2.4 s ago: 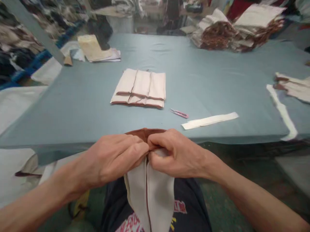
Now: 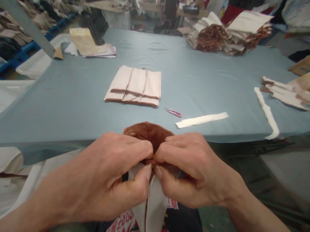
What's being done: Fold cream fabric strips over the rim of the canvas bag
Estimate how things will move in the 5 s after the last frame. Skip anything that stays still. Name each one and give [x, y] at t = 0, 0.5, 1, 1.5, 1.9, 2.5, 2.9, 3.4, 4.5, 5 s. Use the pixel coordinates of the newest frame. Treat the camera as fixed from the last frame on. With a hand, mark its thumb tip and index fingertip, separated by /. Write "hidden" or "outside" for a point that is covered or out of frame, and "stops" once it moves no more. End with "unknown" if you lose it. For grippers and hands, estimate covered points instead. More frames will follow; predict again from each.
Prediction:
cream canvas bag with brown trim: [148, 187] [165, 196] [169, 191] [160, 186] [151, 187] [149, 190] [159, 185] [157, 178] [136, 172] [125, 168]
right hand: [162, 167]/[174, 181] [163, 183]/[191, 185] [165, 176]/[190, 177] [157, 165]/[192, 169] [154, 170]/[180, 166] [145, 191]/[159, 155] [179, 163]/[168, 153] [163, 162]/[157, 144] [147, 148]/[169, 147] [153, 142]/[172, 141]

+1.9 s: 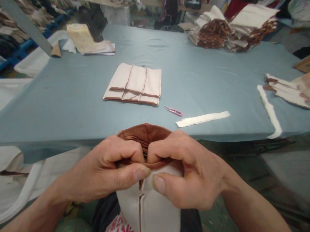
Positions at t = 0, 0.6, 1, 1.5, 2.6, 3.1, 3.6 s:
cream canvas bag with brown trim: [148, 192] [145, 196] [157, 189] [155, 183] [133, 176] [122, 170] [122, 174]
left hand: [147, 165]/[125, 179] [139, 182]/[116, 196] [165, 161]/[141, 175] [146, 157]/[118, 175] [112, 145]/[101, 162] [92, 136]/[86, 155] [63, 156]/[70, 166]
right hand: [151, 175]/[179, 171] [140, 199]/[158, 157] [178, 168]/[167, 154] [161, 167]/[156, 145] [145, 150]/[168, 149] [151, 143]/[171, 142] [162, 139]/[174, 138]

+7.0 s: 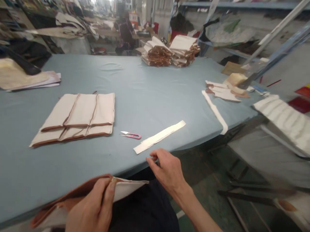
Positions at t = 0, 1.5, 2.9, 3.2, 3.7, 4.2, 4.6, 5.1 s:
cream canvas bag with brown trim: [82, 200] [95, 185] [109, 170] [109, 175] [103, 185] [100, 191] [96, 196] [97, 198]
cream fabric strip: [160, 136] [160, 132] [162, 129] [163, 130] [162, 132] [162, 132] [160, 134] [161, 135]
left hand: [113, 186]/[115, 183] [136, 160]/[137, 157] [141, 150]/[140, 158] [140, 152]/[139, 158] [138, 151]/[137, 154] [141, 157]/[143, 150] [141, 158]/[144, 153] [142, 158]/[144, 154]
right hand: [150, 158]/[151, 159] [145, 149]/[148, 153] [147, 149]/[145, 154] [148, 149]/[147, 152] [150, 146]/[151, 150] [149, 148]/[150, 151] [145, 146]/[148, 151] [152, 137]/[155, 144]

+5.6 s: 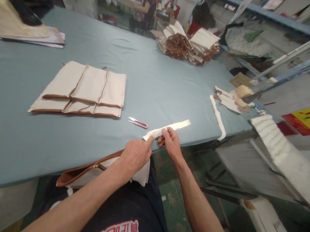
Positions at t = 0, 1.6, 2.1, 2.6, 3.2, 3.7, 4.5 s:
cream canvas bag with brown trim: [99, 170] [113, 162] [108, 165] [103, 173] [112, 196] [113, 194] [93, 220]
cream fabric strip: [171, 128] [209, 112] [221, 105] [153, 117] [118, 163] [132, 166] [101, 183]
left hand: [147, 147]/[151, 139] [146, 147]/[149, 138] [149, 147]/[151, 136] [146, 153]/[145, 156] [141, 190]/[151, 170] [116, 163]/[130, 159] [109, 189]/[124, 193]
right hand: [163, 128]/[162, 135] [225, 108]/[226, 111] [246, 91]/[239, 102] [190, 97]/[182, 119] [141, 164]/[143, 172] [157, 168]/[157, 177] [151, 174]/[152, 170]

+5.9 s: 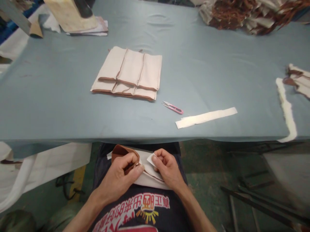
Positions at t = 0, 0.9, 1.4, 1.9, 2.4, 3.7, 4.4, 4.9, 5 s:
cream canvas bag with brown trim: [143, 173] [136, 171] [127, 177] [120, 179] [121, 177] [133, 162] [129, 164] stops
cream fabric strip: [152, 160] [152, 159] [143, 177] [130, 176] [133, 171] [148, 164] [143, 168] [142, 169] [140, 170]
left hand: [141, 164]/[130, 173] [131, 160]/[132, 176] [127, 161]/[122, 182] [122, 164]/[117, 189] [124, 163]/[122, 183] [138, 165]/[138, 170] [133, 165]/[136, 174] stops
right hand: [151, 156]/[153, 161] [152, 155]/[154, 160] [143, 171]/[146, 180] [130, 171]/[134, 178] [129, 168]/[136, 173] [138, 158]/[144, 162] [134, 164]/[141, 167] stops

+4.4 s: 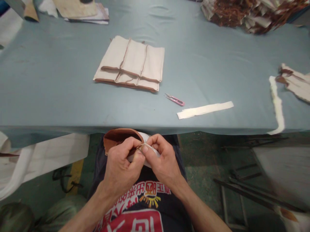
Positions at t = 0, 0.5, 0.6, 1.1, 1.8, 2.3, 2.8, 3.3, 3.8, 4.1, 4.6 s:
cream canvas bag with brown trim: [136, 147] [134, 148] [134, 148] [136, 147] [134, 150] [136, 166] [131, 175] [132, 171] [140, 168] [147, 164] [150, 162]
cream fabric strip: [149, 151] [148, 152] [147, 152] [145, 152] [142, 156] [146, 176] [134, 190] [135, 183] [143, 178] [143, 174] [146, 168]
left hand: [140, 148]/[142, 155] [138, 148]/[142, 154] [138, 148]/[142, 154] [139, 147]/[140, 152] [132, 149]/[130, 157] [135, 152]/[134, 160] [128, 157]/[129, 167] [130, 153]/[130, 163] [140, 150]/[138, 159] [146, 148]/[138, 157] [146, 142]/[140, 151]
right hand: [141, 147]/[146, 150] [141, 146]/[147, 150] [140, 146]/[147, 149] [139, 144]/[145, 149] [135, 154]/[138, 152] [147, 148]/[144, 147] [129, 156]/[130, 159] [132, 149]/[129, 155] [148, 144]/[148, 153] [152, 142]/[153, 149] [150, 142]/[147, 144]

